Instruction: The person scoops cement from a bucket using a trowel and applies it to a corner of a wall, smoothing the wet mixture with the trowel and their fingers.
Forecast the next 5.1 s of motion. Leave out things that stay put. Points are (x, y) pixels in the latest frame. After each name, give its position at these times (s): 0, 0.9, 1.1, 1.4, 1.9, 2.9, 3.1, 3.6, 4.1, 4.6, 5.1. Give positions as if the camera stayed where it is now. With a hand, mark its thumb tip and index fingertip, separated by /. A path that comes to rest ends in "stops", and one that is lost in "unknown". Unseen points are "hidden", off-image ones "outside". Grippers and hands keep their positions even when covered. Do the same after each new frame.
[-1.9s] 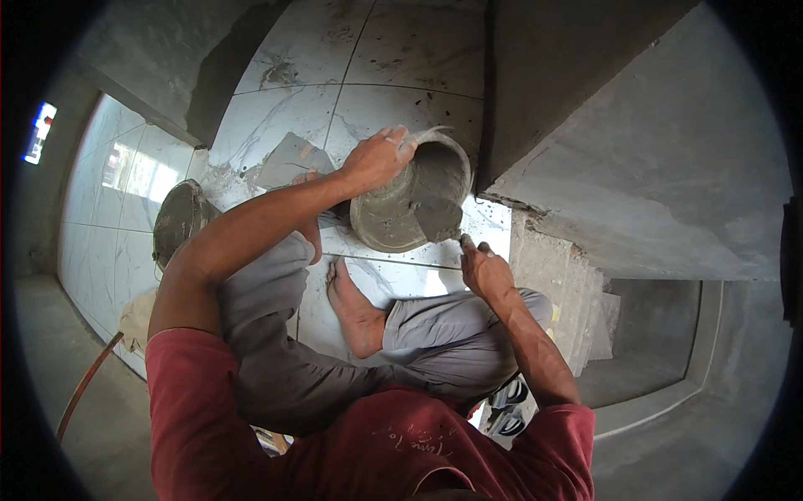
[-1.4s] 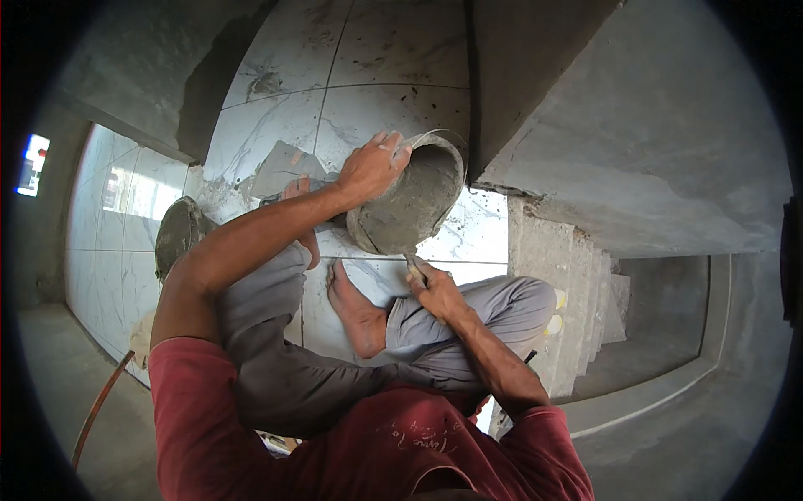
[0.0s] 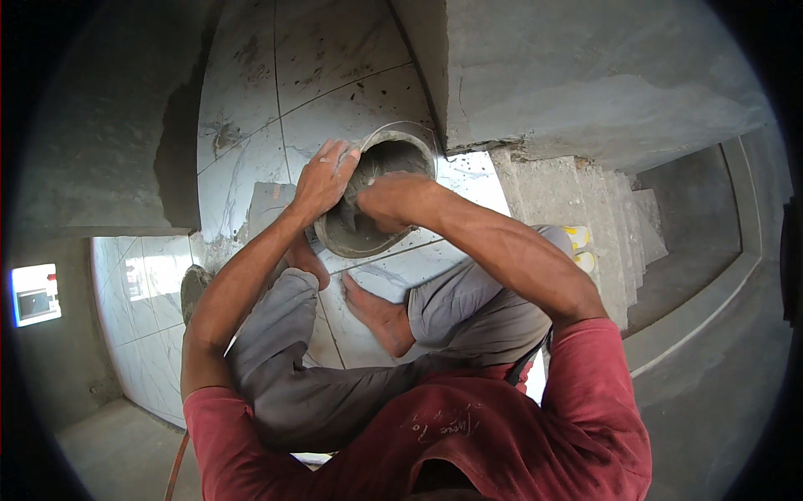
cement-coated bucket with wire handle: (374, 190) (355, 179) (363, 179) (365, 178) (364, 178) (359, 186) (360, 189) (363, 189) (363, 189) (372, 188) (373, 187)
wooden-handled trowel: (355, 208) (428, 213) (469, 207) (470, 191) (481, 144) (374, 191) (354, 233) (366, 226) (383, 210) (376, 192) (392, 201)
left hand: (355, 150)/(348, 146) (312, 136)/(308, 134) (318, 135)/(314, 136) (319, 134)/(318, 138) (318, 137)/(318, 142) (321, 141)/(323, 140) (321, 147)/(324, 143) (331, 142)/(331, 140) (332, 142)/(332, 140) (347, 143)/(343, 142) (350, 138)/(344, 137)
right hand: (395, 217)/(388, 210) (437, 258)/(439, 228) (457, 248)/(468, 224) (460, 216)/(468, 202) (501, 126)/(498, 131) (380, 209)/(366, 204) (369, 239)/(360, 232) (385, 231)/(383, 223) (396, 227)/(395, 219) (401, 212)/(396, 207) (411, 211)/(410, 202)

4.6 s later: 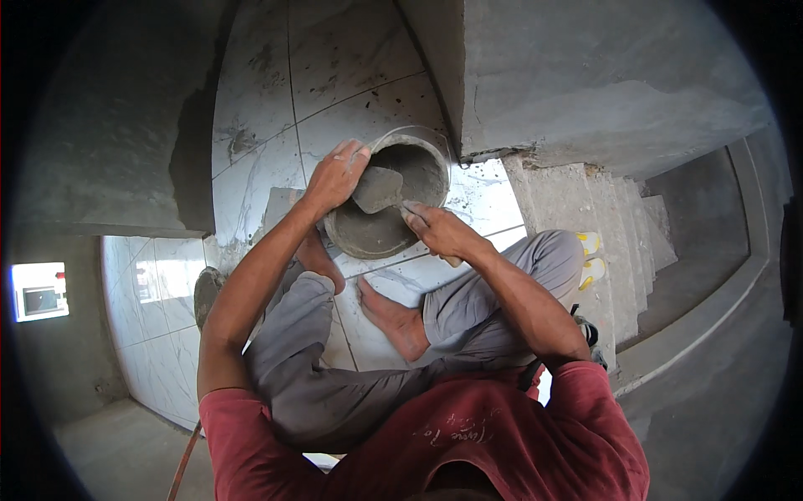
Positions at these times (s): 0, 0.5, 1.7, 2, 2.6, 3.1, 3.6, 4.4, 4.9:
cement-coated bucket with wire handle: (388, 194) (389, 193) (388, 193) (392, 192) (389, 189) (400, 189) (401, 192) (366, 168) (382, 184)
wooden-handled trowel: (391, 198) (407, 207) (401, 203) (409, 210) (416, 203) (421, 201) (420, 235) (423, 249) (476, 240)
left hand: (364, 149)/(359, 149) (367, 144)/(360, 144) (373, 144)/(366, 140) (375, 143)/(367, 139) (368, 138)/(356, 135) (389, 139)/(376, 140) (379, 146)/(366, 142) (313, 135)/(305, 139) (338, 139)/(330, 138)
right hand: (416, 218)/(411, 213) (426, 216)/(424, 208) (427, 215)/(425, 210) (434, 209)/(434, 205) (439, 221)/(441, 218) (440, 225)/(442, 220) (453, 237)/(443, 252) (438, 298)/(443, 268) (502, 281)/(505, 251)

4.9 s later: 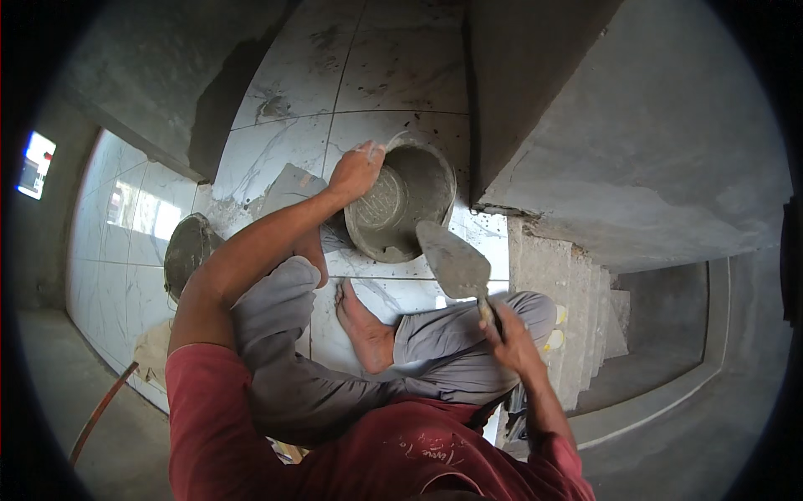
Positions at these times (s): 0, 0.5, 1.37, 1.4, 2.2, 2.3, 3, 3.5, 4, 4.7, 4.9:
cement-coated bucket with wire handle: (399, 200) (399, 207) (375, 194) (373, 193) (378, 194) (379, 194) (374, 195) (373, 195) (373, 195) (337, 200) (337, 201)
wooden-handled trowel: (469, 278) (450, 268) (460, 268) (467, 267) (476, 220) (494, 204) (524, 296) (527, 245) (531, 229) (485, 246) (483, 230)
left hand: (378, 144)/(367, 139) (390, 153)/(381, 153) (354, 137)/(345, 136) (347, 138)/(339, 138) unknown
right hand: (482, 321)/(491, 295) (472, 292)/(474, 280) (450, 310)/(454, 293) (453, 307)/(459, 290) (484, 208)/(482, 209) (505, 192)/(501, 195) (539, 319)/(543, 303) (548, 270)/(551, 258) (547, 248)/(552, 240) (506, 253)/(515, 244) (506, 246)/(514, 239)

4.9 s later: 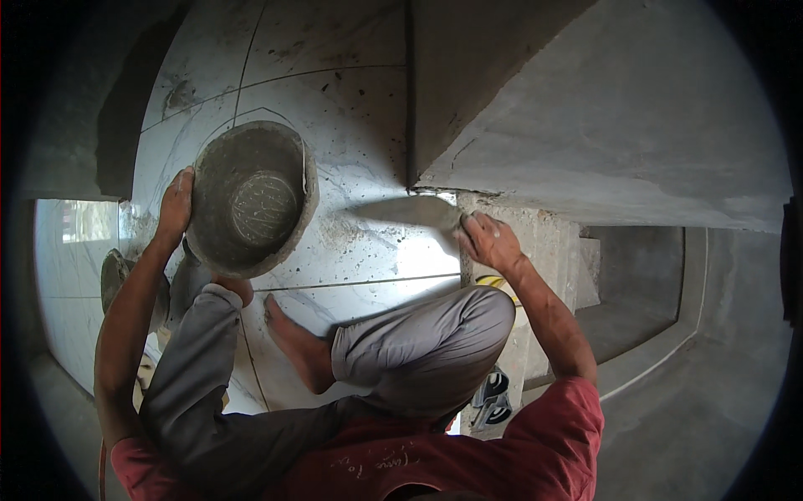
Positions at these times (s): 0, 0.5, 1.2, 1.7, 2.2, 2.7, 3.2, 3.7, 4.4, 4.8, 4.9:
wooden-handled trowel: (429, 214) (455, 199) (458, 221) (461, 232) (489, 211) (525, 207) (491, 217) (509, 228) (501, 237) (489, 217) (497, 210)
right hand: (458, 234)/(468, 224) (474, 231)/(484, 223) (492, 230)/(500, 221) (497, 227)/(504, 218) (513, 239)/(518, 228) (547, 239)/(554, 228) (512, 250)/(520, 243) (520, 257)/(529, 248) (513, 265)/(523, 255) (511, 246)/(519, 238) (514, 240)/(522, 230)

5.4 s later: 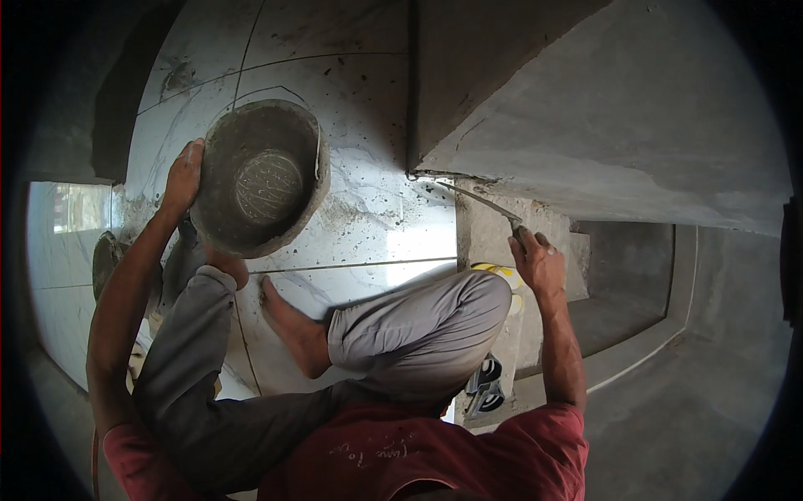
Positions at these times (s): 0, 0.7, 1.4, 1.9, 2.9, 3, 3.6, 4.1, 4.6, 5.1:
wooden-handled trowel: (498, 209) (498, 215) (479, 222) (495, 213) (462, 213) (453, 210) (484, 212) (509, 201) (477, 195) (500, 189)
right hand: (515, 238)/(523, 232) (507, 243)/(515, 233) (498, 248)/(505, 240) (504, 242)/(512, 233) (482, 240)/(488, 228) (478, 239)/(482, 225) (502, 241)/(509, 233) (521, 230)/(528, 222) (499, 222)/(507, 216) (521, 216)/(528, 207)

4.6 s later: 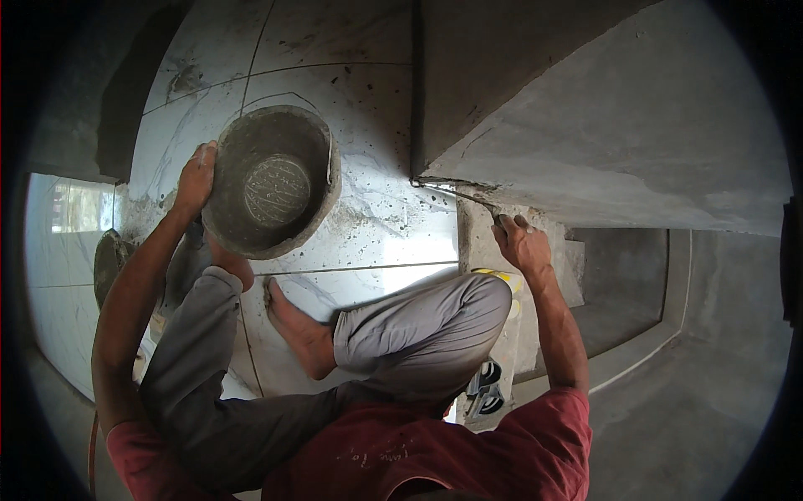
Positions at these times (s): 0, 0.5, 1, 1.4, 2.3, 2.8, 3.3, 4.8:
wooden-handled trowel: (477, 200) (499, 194) (487, 209) (495, 196) (473, 202) (503, 201) (488, 193) (486, 200)
right hand: (498, 226)/(505, 220) (520, 220)/(526, 211) (507, 233)/(514, 225) (512, 221)/(518, 211) (496, 226)/(500, 217) (515, 228)/(520, 217) (506, 216)/(512, 207) (505, 221)/(512, 214)

